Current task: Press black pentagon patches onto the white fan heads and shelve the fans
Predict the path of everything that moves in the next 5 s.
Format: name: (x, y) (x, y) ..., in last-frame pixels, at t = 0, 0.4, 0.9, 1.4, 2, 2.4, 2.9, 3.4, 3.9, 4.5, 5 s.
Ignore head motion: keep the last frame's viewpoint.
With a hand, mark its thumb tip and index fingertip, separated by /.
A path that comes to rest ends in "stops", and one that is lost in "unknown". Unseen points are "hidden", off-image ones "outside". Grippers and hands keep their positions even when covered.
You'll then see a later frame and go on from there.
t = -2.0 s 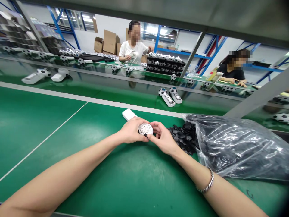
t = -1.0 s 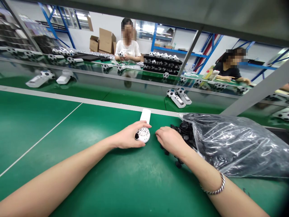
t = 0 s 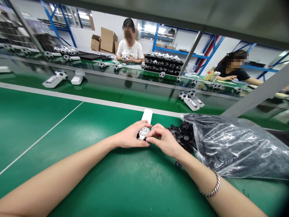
white soccer-ball handheld fan: (145, 128) (146, 127) (145, 127) (145, 128) (145, 127) (146, 127) (143, 125) (148, 126) (151, 125) (147, 126) (147, 126)
left hand: (148, 145)/(154, 128) (148, 142)/(151, 125) (146, 145)/(152, 125) (146, 145)/(152, 126) (147, 142)/(152, 126) (148, 142)/(152, 125) (153, 146)/(150, 126) (148, 142)/(149, 125) (146, 138)/(149, 123) (144, 138)/(150, 124) (146, 136)/(149, 125)
right hand: (148, 139)/(148, 138) (148, 138)/(153, 132) (150, 142)/(147, 142) (152, 137)/(150, 136) (149, 138)/(151, 134) (148, 138)/(151, 128) (162, 135)/(163, 133) (165, 135)/(162, 138) (162, 134)/(156, 131) (152, 134)/(144, 134) (149, 132)/(148, 131)

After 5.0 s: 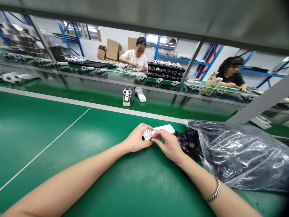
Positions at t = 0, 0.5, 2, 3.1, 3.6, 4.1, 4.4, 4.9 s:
white soccer-ball handheld fan: (154, 133) (143, 114) (132, 101) stops
white soccer-ball handheld fan: (140, 94) (140, 94) (143, 138) (151, 139) (120, 136) (145, 135) (146, 133) (149, 135)
left hand: (151, 142)/(154, 132) (137, 122)/(135, 114) (132, 150)/(142, 132) (157, 150)/(158, 131) (149, 144)/(157, 130) (151, 150)/(155, 127) (154, 146)/(155, 128) (157, 152)/(157, 131)
right hand: (154, 138)/(154, 138) (169, 141)/(169, 136) (171, 145)/(166, 143) unknown

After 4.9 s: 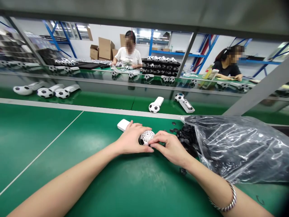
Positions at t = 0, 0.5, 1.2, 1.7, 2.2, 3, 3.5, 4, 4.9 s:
white soccer-ball handheld fan: (143, 136) (141, 135) (142, 137) (146, 133) (146, 133) (146, 133) (145, 132) (149, 130) (151, 131)
left hand: (153, 152)/(152, 131) (153, 148)/(153, 131) (153, 152)/(152, 132) (145, 149)/(154, 134) (147, 149)/(155, 138) (149, 148)/(155, 139) (146, 146)/(153, 136) (144, 142)/(148, 129) (145, 143)/(149, 130)
right hand: (153, 144)/(149, 145) (153, 143)/(158, 138) (163, 138)/(163, 137) (168, 143)/(162, 141) (157, 141)/(153, 142) (151, 142)/(154, 141) (152, 138)/(156, 139) (159, 139)/(159, 137) (158, 138)/(154, 138)

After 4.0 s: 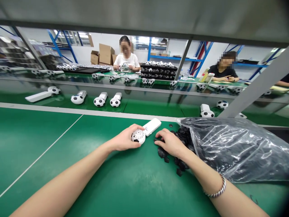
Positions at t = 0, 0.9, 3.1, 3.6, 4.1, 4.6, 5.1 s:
white soccer-ball handheld fan: (145, 132) (146, 133) (149, 102) stops
white soccer-ball handheld fan: (79, 97) (79, 97) hidden hidden hidden (135, 137) (133, 139)

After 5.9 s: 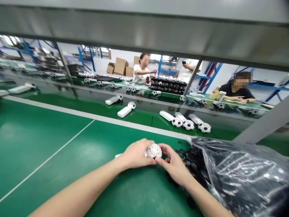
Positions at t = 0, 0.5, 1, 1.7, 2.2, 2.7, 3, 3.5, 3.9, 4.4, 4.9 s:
white soccer-ball handheld fan: (148, 152) (148, 152) (149, 153) (149, 153) (149, 153) (149, 153) (146, 148) (148, 146) stops
left hand: (156, 163)/(156, 143) (158, 164)/(156, 145) (158, 163)/(156, 145) (158, 163)/(156, 146) (158, 163)/(156, 145) (157, 163)/(157, 146) (143, 150)/(154, 142) (153, 163)/(157, 143) (156, 165)/(159, 144) (155, 164)/(158, 144) (155, 161)/(158, 144)
right hand: (157, 157)/(157, 147) (158, 159)/(158, 148) (158, 159)/(158, 148) (159, 160)/(158, 148) (158, 160)/(158, 148) (159, 158)/(159, 148) (170, 159)/(171, 160) (165, 162)/(166, 163) (160, 160)/(155, 160) (156, 160)/(159, 152) (156, 157)/(156, 146)

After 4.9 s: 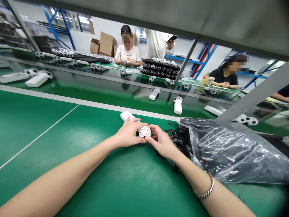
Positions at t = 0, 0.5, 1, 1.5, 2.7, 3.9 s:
white soccer-ball handheld fan: (139, 128) (140, 129) (141, 130) (142, 129) (147, 126) (150, 131)
left hand: (146, 142)/(149, 127) (143, 144)/(149, 127) (141, 146)/(149, 132) (147, 145)/(151, 134) (145, 137)/(147, 126) (146, 141)/(150, 131)
right hand: (146, 138)/(146, 128) (152, 146)/(152, 143) (152, 140)/(149, 141) (147, 140)/(150, 140) (160, 132)/(155, 130) (147, 137)/(149, 136)

